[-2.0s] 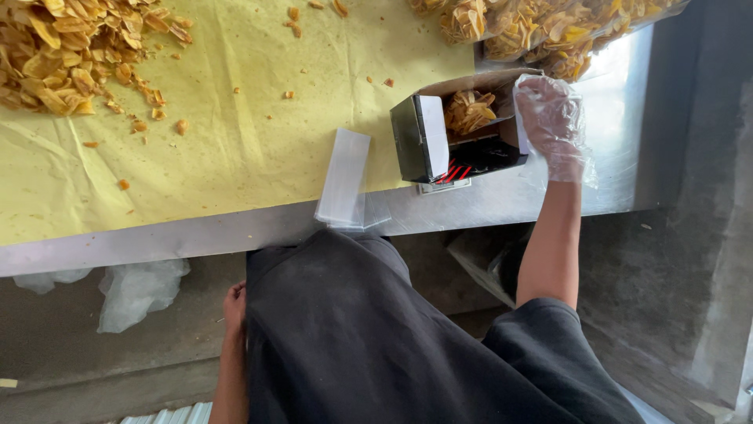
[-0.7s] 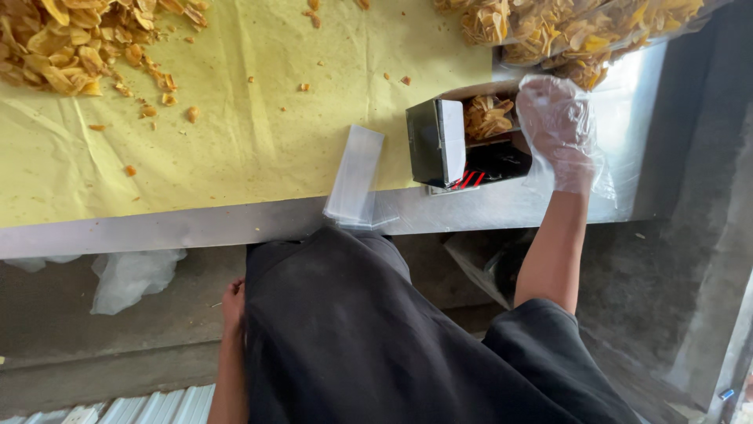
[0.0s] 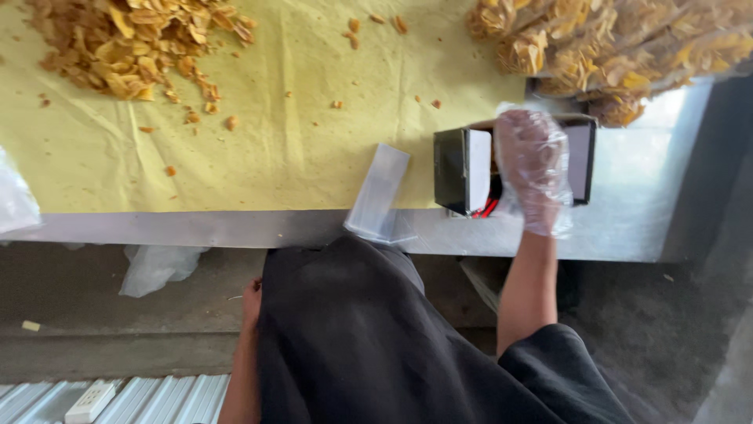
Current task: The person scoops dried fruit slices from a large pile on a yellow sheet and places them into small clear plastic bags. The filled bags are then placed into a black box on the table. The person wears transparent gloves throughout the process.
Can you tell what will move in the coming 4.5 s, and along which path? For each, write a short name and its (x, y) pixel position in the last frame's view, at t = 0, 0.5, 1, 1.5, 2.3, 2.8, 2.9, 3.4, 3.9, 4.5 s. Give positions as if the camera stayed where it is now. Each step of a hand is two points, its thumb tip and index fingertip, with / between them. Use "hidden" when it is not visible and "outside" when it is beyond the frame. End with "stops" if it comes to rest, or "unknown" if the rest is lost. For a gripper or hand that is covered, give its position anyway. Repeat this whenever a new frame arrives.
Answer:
clear bag of fruit slices: (517, 148) (517, 148) (517, 148) (517, 148) (517, 148) (517, 148) (517, 148) (517, 148) (516, 145) (577, 93)
small dried fruit piece: (352, 32) (352, 32) (341, 88) (337, 118) hidden hidden hidden hidden hidden hidden
left hand: (268, 273)/(268, 270) (243, 290)/(250, 287) (212, 252)/(219, 249) (225, 268)/(229, 264) (312, 286)/(307, 275) (325, 281)/(320, 273) (330, 283)/(326, 274) (331, 284)/(324, 271) (327, 280)/(319, 270) (318, 279)/(317, 272)
right hand: (507, 121)/(505, 119) (359, 53)/(350, 16) (356, 100)/(346, 86) (348, 130)/(345, 110) (431, 140)/(427, 123) (578, 139)/(578, 129) (597, 133)/(596, 126) (597, 150)/(602, 145) (546, 179)/(559, 157) (667, 67)/(650, 71)

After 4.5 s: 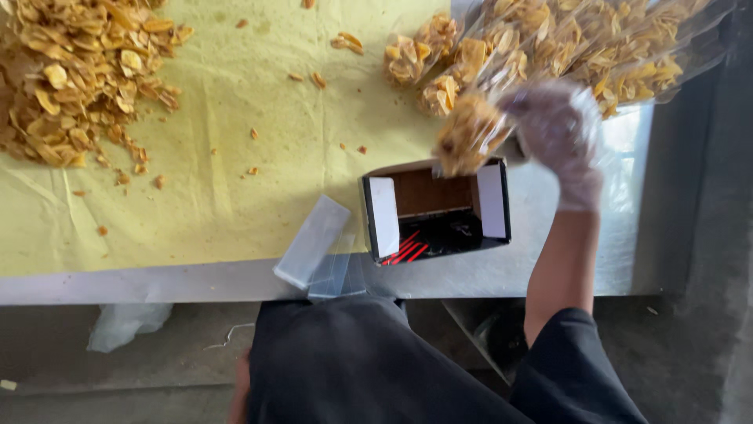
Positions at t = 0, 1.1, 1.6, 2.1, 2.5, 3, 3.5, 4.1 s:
clear bag of fruit slices: (473, 132) (504, 84) hidden hidden hidden hidden hidden hidden
small clear plastic bag: hidden hidden (315, 246) (315, 246) (313, 246) (224, 320) (170, 335) (152, 326)
left hand: (261, 336)/(265, 328) (269, 262)/(263, 258) (300, 254)/(287, 243) (290, 243)/(281, 240) (284, 250)/(278, 236) (221, 306)/(235, 294) (148, 297)/(178, 294) (136, 309)/(161, 311)
right hand: (517, 104)/(510, 109) (521, 49)/(520, 39) (422, 266)/(422, 258) (359, 291)/(355, 283) (297, 315)/(292, 309) (232, 299)/(240, 297) (187, 309)/(193, 310) (147, 320)/(158, 328)

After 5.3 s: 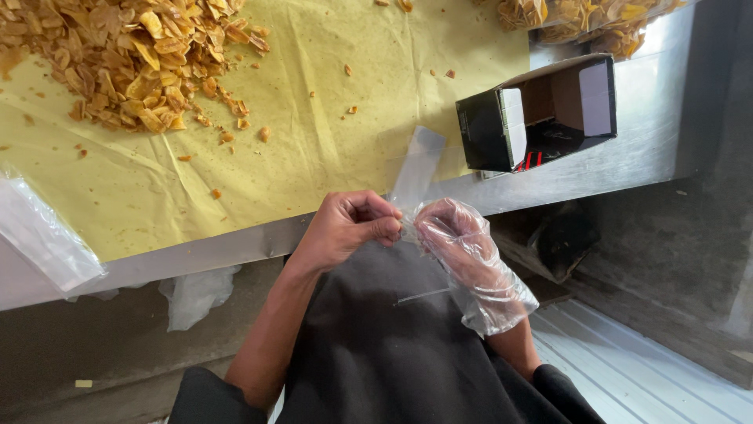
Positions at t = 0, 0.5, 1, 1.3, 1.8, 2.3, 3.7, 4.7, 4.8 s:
small clear plastic bag: (414, 241) (409, 244) (414, 223) (418, 202) (404, 158) (472, 145) (545, 175) (189, 136) (159, 111)
left hand: (394, 223)/(396, 218) (386, 201)/(386, 191) (412, 206)/(396, 196) (397, 207)/(402, 205) (377, 185)/(390, 134) (481, 209)/(515, 184) (512, 245)/(544, 242) (215, 181)/(185, 138) (187, 160)/(154, 112)
right hand: (420, 226)/(421, 228) (408, 235)/(404, 228) (416, 207)/(420, 199) (430, 213)/(427, 214) (445, 206)/(445, 189) (481, 189)/(474, 153) (544, 158)/(526, 115) (245, 59)/outside (229, 37)/outside

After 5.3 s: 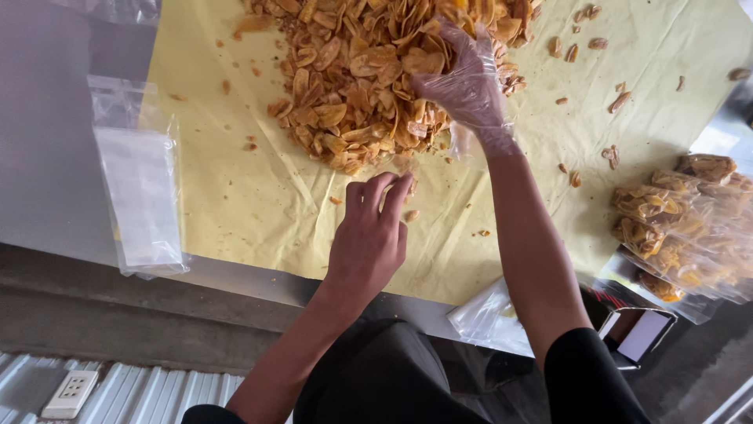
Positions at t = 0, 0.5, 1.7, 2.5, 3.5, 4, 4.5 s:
small clear plastic bag: (402, 179) (409, 173) (411, 194) (409, 178) (410, 185) (403, 186) (468, 264)
handful of dried fruit slices: (433, 57) (489, 85) (420, 182) hidden hidden hidden hidden
handful of dried fruit slices: hidden hidden hidden (420, 101) (429, 199) hidden hidden
left hand: (395, 223)/(408, 176) (403, 205)/(411, 157) (410, 220)/(412, 160) (392, 211)/(401, 160) (390, 210)/(408, 157) (389, 214)/(407, 165) (443, 303)/(469, 267)
right hand: (406, 83)/(437, 27) (465, 95)/(483, 75) (413, 219)/(450, 188) (388, 127)/(435, 59) (411, 210)/(439, 185) (427, 211)/(439, 196) (484, 319)/(488, 320)

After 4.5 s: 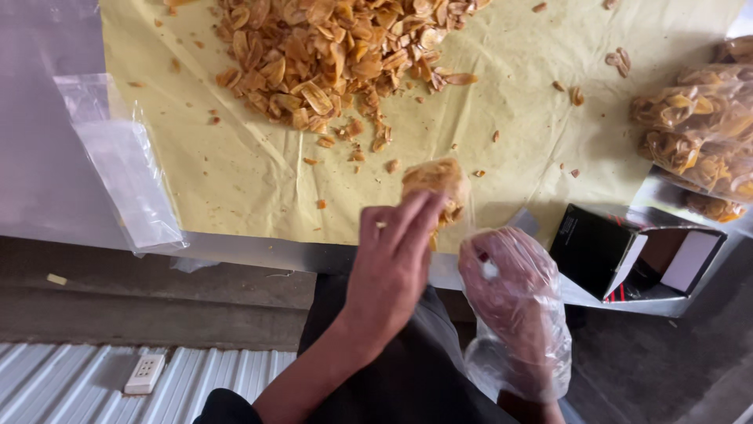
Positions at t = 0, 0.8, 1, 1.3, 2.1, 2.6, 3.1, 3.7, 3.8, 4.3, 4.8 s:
small clear plastic bag: (435, 194) (452, 250) (455, 246) (498, 295) (493, 271) (568, 276) (715, 282) (656, 245) stops
left hand: (426, 241)/(437, 197) (463, 275)/(483, 257) (464, 272)/(485, 251) (479, 305)/(507, 282) (474, 272)/(489, 251) (603, 320)/(618, 287) (625, 375)/(641, 337) (563, 355)/(571, 324) (580, 367)/(590, 338) outside outside
right hand: (467, 249)/(473, 250) (480, 275)/(499, 279) (488, 270)/(494, 273) (537, 318)/(545, 318) (532, 317)/(550, 299) (581, 317)/(582, 311) outside (706, 278)/(710, 278) (724, 287)/(728, 287) (736, 341)/(743, 340) (743, 356)/(748, 358)

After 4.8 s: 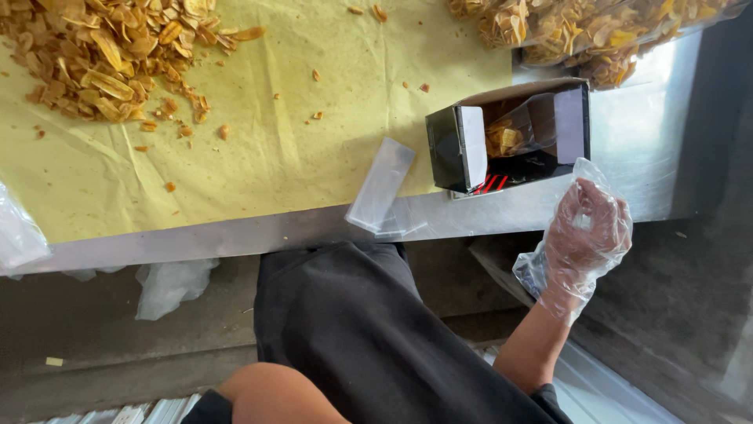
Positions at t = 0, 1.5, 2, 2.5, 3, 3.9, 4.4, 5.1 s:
small bunch of dried fruit slices: hidden (218, 52) (308, 54) (577, 93) hidden hidden hidden hidden
left hand: (430, 306)/(437, 282) (102, 209)/(109, 209) (162, 214)/(173, 214) (265, 240)/(266, 232) (293, 245)/(291, 231) (295, 253)/(287, 241) (290, 267)/(286, 261) (270, 317)/(275, 312)
right hand: (578, 191)/(579, 189) (204, 60)/(210, 48) (302, 51)/(305, 41) (555, 98)/(564, 86) (536, 123)/(540, 124) (576, 100)/(581, 100) (580, 106)/(583, 106) (285, 162)/(275, 116)

